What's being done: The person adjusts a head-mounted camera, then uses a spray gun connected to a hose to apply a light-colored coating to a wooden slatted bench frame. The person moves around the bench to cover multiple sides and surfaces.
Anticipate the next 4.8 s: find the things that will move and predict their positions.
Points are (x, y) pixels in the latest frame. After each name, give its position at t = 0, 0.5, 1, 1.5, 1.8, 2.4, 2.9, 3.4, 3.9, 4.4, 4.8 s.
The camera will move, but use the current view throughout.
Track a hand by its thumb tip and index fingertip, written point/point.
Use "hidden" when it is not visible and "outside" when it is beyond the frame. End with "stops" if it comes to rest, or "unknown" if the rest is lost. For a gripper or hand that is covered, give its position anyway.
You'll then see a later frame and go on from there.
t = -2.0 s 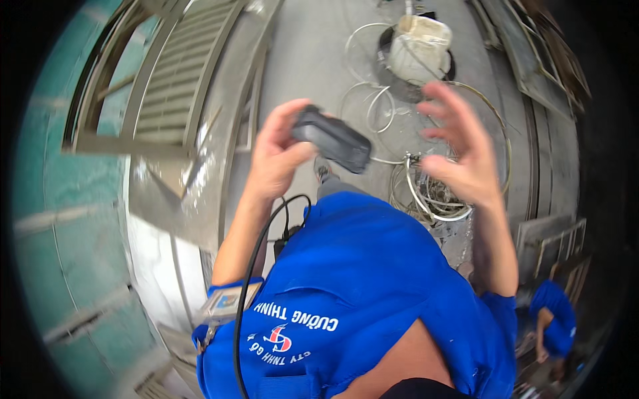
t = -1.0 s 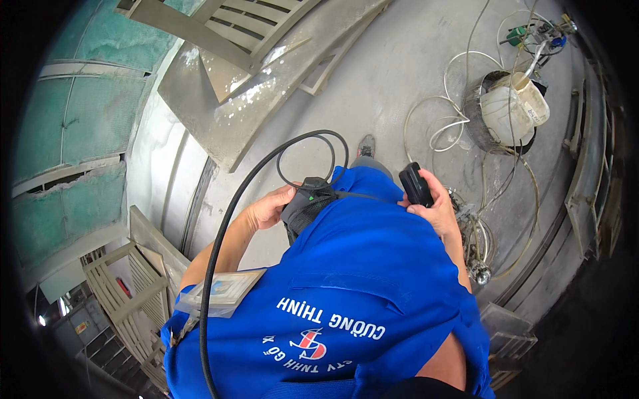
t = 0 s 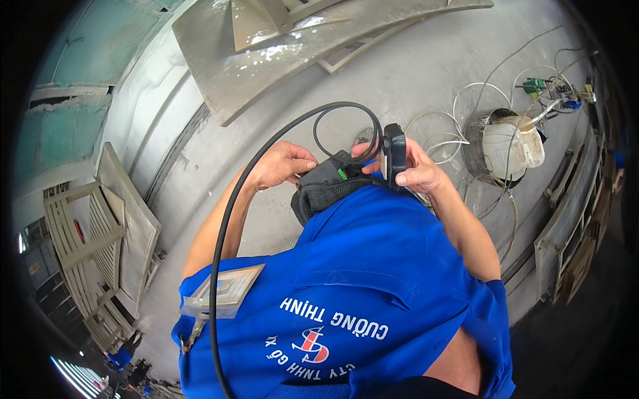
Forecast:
small black handheld device: (394, 156) (409, 172) (394, 160) (402, 153) (386, 137) (330, 109) (319, 82) (328, 92) (342, 107) (321, 98) (313, 115)
left hand: (314, 164)/(314, 171) (315, 135)/(314, 138) (300, 135)/(296, 135) (302, 120)/(301, 119) (300, 111)/(298, 112) (293, 90)/(291, 92) (280, 84)/(278, 85) (283, 86)/(281, 87) (284, 88)/(279, 92) (287, 85)/(283, 89) (282, 82)/(279, 86)
right hand: (398, 181)/(367, 140) (392, 190)/(401, 151) (372, 184)/(374, 143) (402, 163)/(391, 125) (370, 134)/(374, 124) (317, 123)/(325, 108) (298, 92)/(304, 97) (311, 104)/(316, 94) (339, 113)/(336, 96) (312, 114)/(309, 89) (306, 119)/(307, 95)

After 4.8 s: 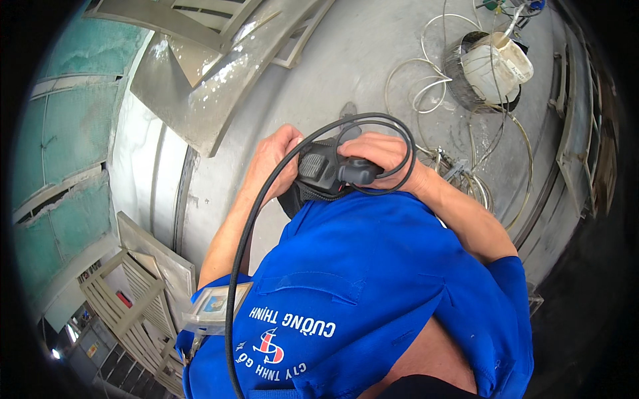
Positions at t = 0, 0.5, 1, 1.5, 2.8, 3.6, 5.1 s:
small black handheld device: (358, 172) (353, 174) (368, 139) (360, 137) (420, 140) (391, 189) (360, 181)
left hand: (299, 137)/(295, 140) (300, 151)/(296, 156) (305, 166)/(309, 159) (315, 212)/(322, 160) (329, 182)/(309, 150) (315, 202)/(314, 172) (314, 172)/(335, 170)
right hand: (350, 176)/(343, 151) (348, 186)/(340, 162) (359, 158)/(358, 137) (353, 160)/(353, 143) (406, 143)/(406, 129) (374, 199)/(373, 178) (363, 200)/(356, 173)

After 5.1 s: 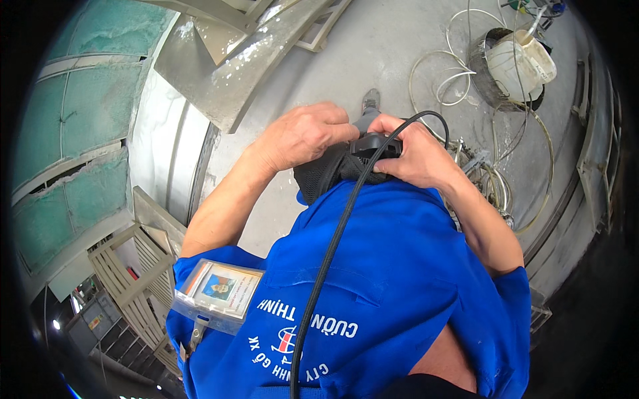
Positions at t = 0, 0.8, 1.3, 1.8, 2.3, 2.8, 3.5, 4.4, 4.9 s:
small black handheld device: (376, 148) (425, 163) (449, 210) (434, 225) (439, 147) (439, 58) (319, 111) hidden hidden
left hand: (330, 136)/(351, 134) (339, 138)/(336, 134) (361, 140)/(367, 129) (362, 123)/(364, 121) (381, 124)/(385, 127) (396, 36)/(403, 24) (365, 137)/(357, 130) (365, 114)/(357, 114) (365, 121)/(356, 121)
right hand: (379, 168)/(373, 140) (420, 197)/(402, 148) (468, 218)/(453, 188) (443, 235)/(441, 217) (424, 144)/(434, 136) (423, 71)/(445, 37) (391, 160)/(383, 139) (387, 167)/(374, 144) (376, 171)/(368, 141)

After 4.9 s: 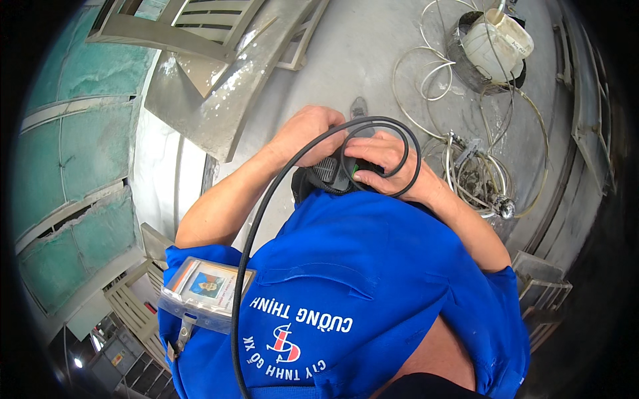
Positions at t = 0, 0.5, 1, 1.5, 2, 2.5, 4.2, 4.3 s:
left hand: (344, 134)/(337, 135) (323, 138)/(322, 144) (296, 172)/(293, 168) (302, 173)/(294, 172) (304, 177)/(293, 174) (301, 157)/(294, 156) (249, 112)/(243, 113) (248, 111)/(242, 113)
right hand: (363, 179)/(350, 153) (360, 183)/(354, 151) (371, 179)/(362, 149) (376, 171)/(368, 147) (355, 184)/(358, 140) (371, 195)/(361, 145) (311, 113)/(280, 88) (312, 113)/(281, 87)

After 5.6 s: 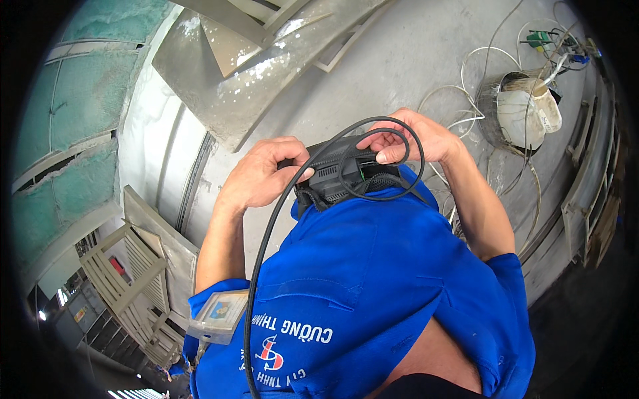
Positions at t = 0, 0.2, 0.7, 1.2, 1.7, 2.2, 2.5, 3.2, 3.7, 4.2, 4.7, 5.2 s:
small black handheld device: hidden hidden hidden hidden (242, 235) (240, 230) (237, 224) (260, 200) (261, 182) (258, 198) (244, 199) (230, 201)
left hand: (313, 173)/(299, 170) (314, 174)/(299, 168) (292, 177)/(290, 169) (286, 190)/(283, 197) (289, 189)/(278, 209) (279, 174)/(276, 196) (286, 172)/(279, 192) (296, 156)/(290, 176) (300, 138)/(292, 159) (291, 140)/(287, 161) (297, 162)/(291, 154) (288, 173)/(282, 168)
right hand: (376, 160)/(366, 149) (358, 164)/(354, 150) (346, 159)/(331, 154) (340, 162)/(326, 157) (331, 178)/(321, 163) (331, 180)/(314, 170) (332, 183)/(316, 175) (373, 118)/(360, 118) (321, 121)/(320, 107) (297, 158)/(305, 141) (301, 147)/(310, 142) (312, 139)/(329, 132)

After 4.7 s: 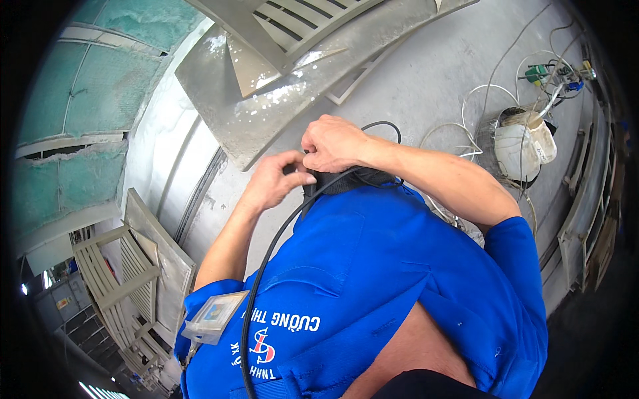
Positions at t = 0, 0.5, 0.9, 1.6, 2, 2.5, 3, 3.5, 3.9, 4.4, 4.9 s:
small black handheld device: (259, 203) (246, 202) hidden hidden hidden hidden (229, 182) (434, 128) (521, 282) hidden hidden
left hand: (312, 175)/(306, 169) (303, 182)/(298, 178) (315, 181)/(305, 178) (289, 183)/(281, 182) (283, 195)/(274, 195) (278, 203)/(272, 203) (251, 144)/(254, 150) (436, 87)/(442, 103) (479, 232)/(474, 221) (507, 197)/(508, 173) (521, 49)/(522, 49)
right hand: (317, 162)/(325, 158) (329, 152)/(345, 148) (336, 161)/(342, 162) (362, 166)/(371, 171) (371, 153)/(378, 155) (343, 180)/(339, 162) (331, 198)/(313, 178) (425, 137)/(434, 117) (512, 304)/(523, 268) (524, 143)/(525, 126) (494, 51)/(493, 53)

